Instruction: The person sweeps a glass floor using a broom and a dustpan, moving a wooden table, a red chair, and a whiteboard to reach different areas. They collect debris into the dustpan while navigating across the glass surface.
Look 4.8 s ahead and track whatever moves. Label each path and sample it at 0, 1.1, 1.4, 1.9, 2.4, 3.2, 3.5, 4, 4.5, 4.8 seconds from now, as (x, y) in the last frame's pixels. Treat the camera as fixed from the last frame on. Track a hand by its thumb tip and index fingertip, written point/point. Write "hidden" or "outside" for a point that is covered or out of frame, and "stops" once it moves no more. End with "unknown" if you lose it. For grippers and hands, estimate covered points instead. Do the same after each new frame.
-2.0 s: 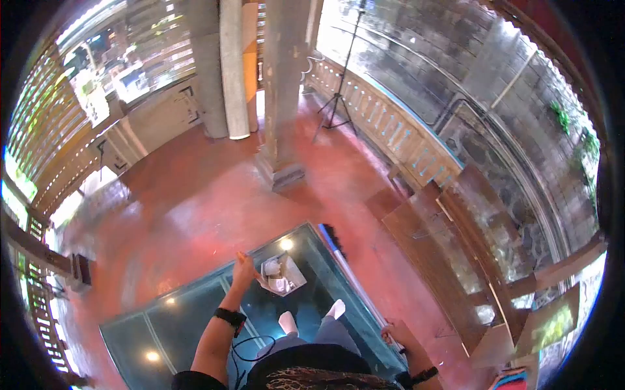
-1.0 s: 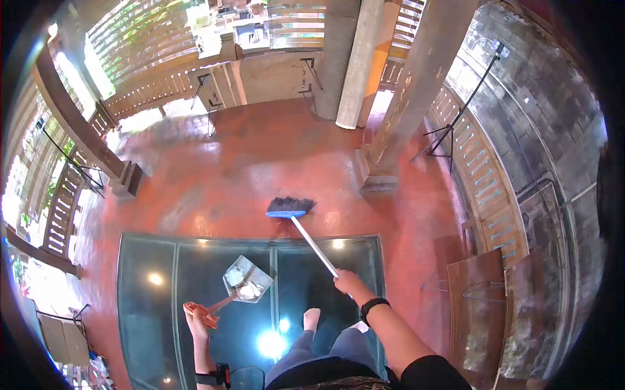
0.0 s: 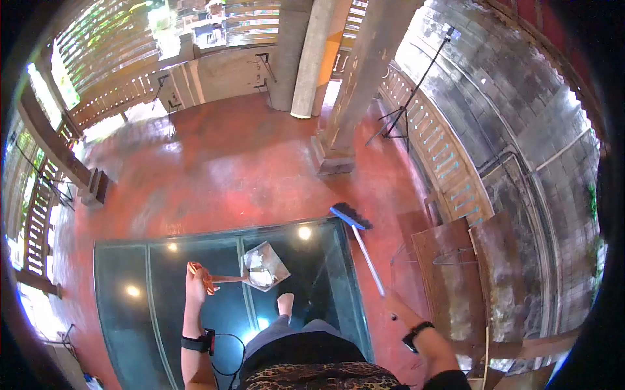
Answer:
blue broom with white handle: (359, 240) (357, 294) (311, 284) (271, 330) (307, 340) (321, 329) (277, 360) (336, 348) (275, 365) (263, 354)
metal dustpan with long wooden handle: (262, 268) (241, 349) (240, 363) (231, 365) (220, 356) (223, 351) (226, 354) stops
left hand: (202, 272)/(201, 267) (195, 366)/(193, 362) (190, 383)/(187, 378) (191, 371)/(190, 368) (199, 355)/(185, 345) (211, 333)/(195, 323) (219, 332)/(201, 322) (216, 336)/(196, 324) (217, 336)/(205, 329) (214, 334)/(202, 325)
right hand: (381, 297)/(383, 296) (371, 342)/(374, 337) (325, 332)/(329, 329) (335, 380)/(335, 371) outside (331, 375)/(335, 367) outside outside/(352, 389) outside (324, 389)/(326, 389)

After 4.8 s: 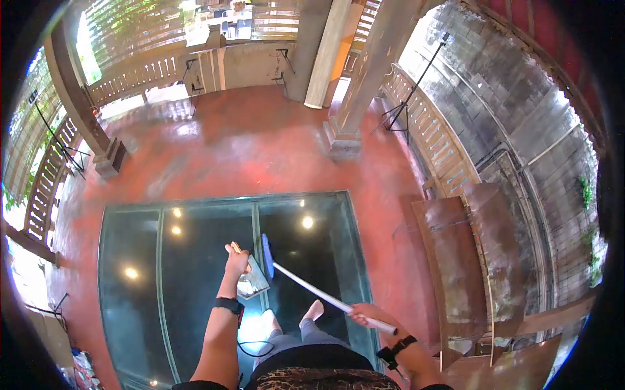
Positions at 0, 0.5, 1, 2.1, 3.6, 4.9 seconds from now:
blue broom with white handle: (290, 275) (355, 255) (307, 229) (297, 288) (261, 269) (379, 310)
metal dustpan with long wooden handle: (252, 280) (253, 275) (253, 273) (251, 286) (226, 327) (290, 378)
left hand: (245, 252)/(231, 247) (245, 259)/(232, 252) (244, 259)/(229, 250) (245, 254)/(231, 251) (184, 343)/(183, 342) outside
right hand: (350, 313)/(351, 314) (354, 282)/(354, 284) (333, 276)/(334, 271) (322, 341)/(324, 337) (301, 311)/(302, 306) (384, 348)/(385, 347)

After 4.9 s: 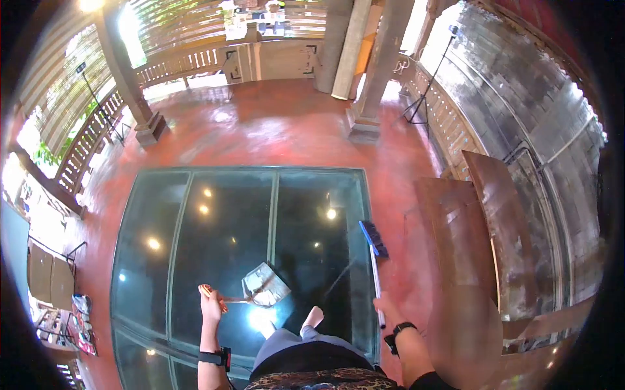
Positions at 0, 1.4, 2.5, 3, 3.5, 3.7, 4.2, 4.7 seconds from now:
blue broom with white handle: (373, 256) (331, 281) (319, 306) (363, 260) (316, 310) (348, 300) (304, 319) (270, 305)
metal dustpan with long wooden handle: (263, 287) (214, 297) (232, 296) (248, 280) (236, 287) (224, 293) (224, 300) (225, 304)
left hand: (213, 292)/(210, 287) (185, 305)/(184, 300) (196, 302)/(195, 297) (200, 301)/(199, 293) (201, 292)/(200, 286) (199, 295)/(197, 289) (214, 290)/(203, 277) (219, 285)/(207, 271)
right hand: (375, 302)/(377, 302) (357, 345)/(358, 339) (354, 386)/(358, 371) (362, 306)/(365, 303) (348, 376)/(351, 368) (363, 371)/(368, 366) (314, 369)/(317, 370) (320, 364)/(320, 362)

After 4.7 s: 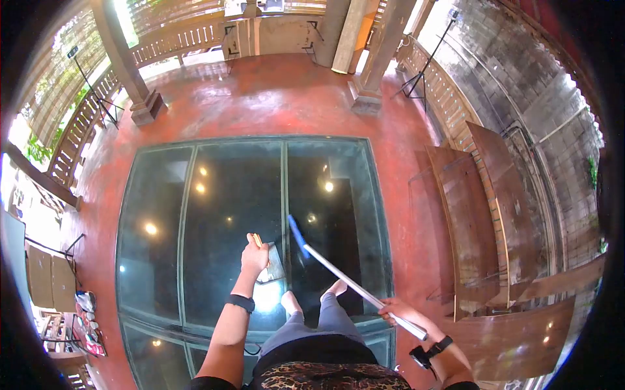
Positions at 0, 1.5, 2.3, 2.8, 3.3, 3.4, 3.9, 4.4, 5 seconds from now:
blue broom with white handle: (321, 259) (305, 226) (329, 308) (343, 314) (308, 278) (320, 290) (363, 340) (381, 244) (417, 317)
metal dustpan with long wooden handle: (270, 266) (223, 302) (270, 351) (281, 353) (279, 358) (279, 359) (288, 358) (343, 332) (376, 322)
left hand: (264, 246)/(247, 233) (182, 340)/(176, 335) (237, 387)/(227, 382) outside/(231, 386) outside/(233, 389) outside/(232, 385) (252, 370)/(248, 366) (303, 376)/(295, 370) (333, 351)/(329, 346)
right hand: (379, 311)/(377, 310) (328, 266)/(331, 262) (399, 336)/(393, 327) (410, 358)/(404, 346) (345, 321)/(343, 311) (361, 338)/(358, 327) outside/(402, 384) (400, 283)/(400, 279) (451, 360)/(449, 351)

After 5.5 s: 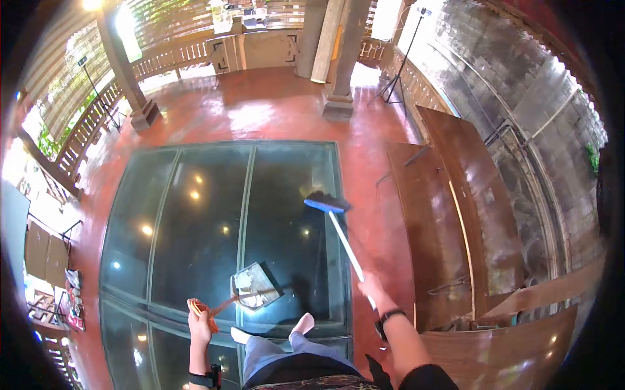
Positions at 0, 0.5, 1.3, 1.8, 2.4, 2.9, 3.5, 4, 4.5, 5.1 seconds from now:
blue broom with white handle: (336, 224) (334, 284) (329, 340) (258, 367) (282, 358) (262, 369) (289, 383) (217, 366) (274, 299) (226, 332)
metal dustpan with long wooden handle: (253, 288) (240, 305) (223, 352) (218, 341) (229, 351) (218, 347) (198, 355) (192, 359) (177, 346) (186, 367)
left hand: (204, 313)/(201, 305) (193, 322)/(192, 312) (225, 328)/(214, 318) (242, 322)/(230, 315) (231, 322)/(221, 315) (210, 325)/(204, 317) (185, 341)/(176, 328) (182, 343)/(174, 333) (159, 347)/(156, 341) (152, 381)/(148, 376)
right hand: (362, 281)/(361, 275) (351, 349)/(355, 341) (322, 384)/(325, 382) outside outside outside outside outside (279, 339)/(285, 340) (278, 376)/(283, 370)

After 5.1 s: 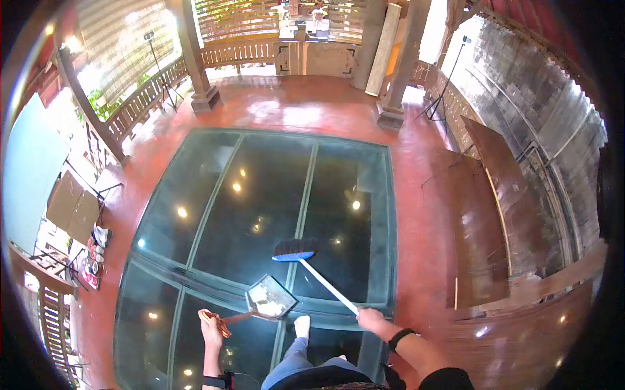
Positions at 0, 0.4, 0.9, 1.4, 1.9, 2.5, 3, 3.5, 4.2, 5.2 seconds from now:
blue broom with white handle: (311, 270) (346, 329) (375, 279) (348, 333) (397, 307) (321, 330) (398, 303) (419, 229) (443, 239) (439, 188)
metal dustpan with long wooden handle: (269, 299) (283, 327) (299, 350) (294, 350) (289, 330) (293, 317) (338, 299) (399, 260) (422, 203) (418, 181)
left hand: (215, 319)/(211, 313) (241, 345)/(238, 342) (250, 383)/(243, 377) (254, 360)/(249, 355) (275, 317)/(264, 308) (288, 292)/(277, 284) (316, 283)/(308, 275) (353, 257)/(350, 250) (385, 194)/(382, 190) (384, 165)/(383, 161)
right hand: (358, 317)/(361, 313) (407, 380)/(402, 373) (382, 319)/(386, 316) (391, 386)/(392, 380) (394, 357)/(396, 356) (366, 372)/(366, 371) (391, 380)/(394, 373) (427, 282)/(428, 279) (453, 300)/(451, 299) (436, 227)/(436, 228)

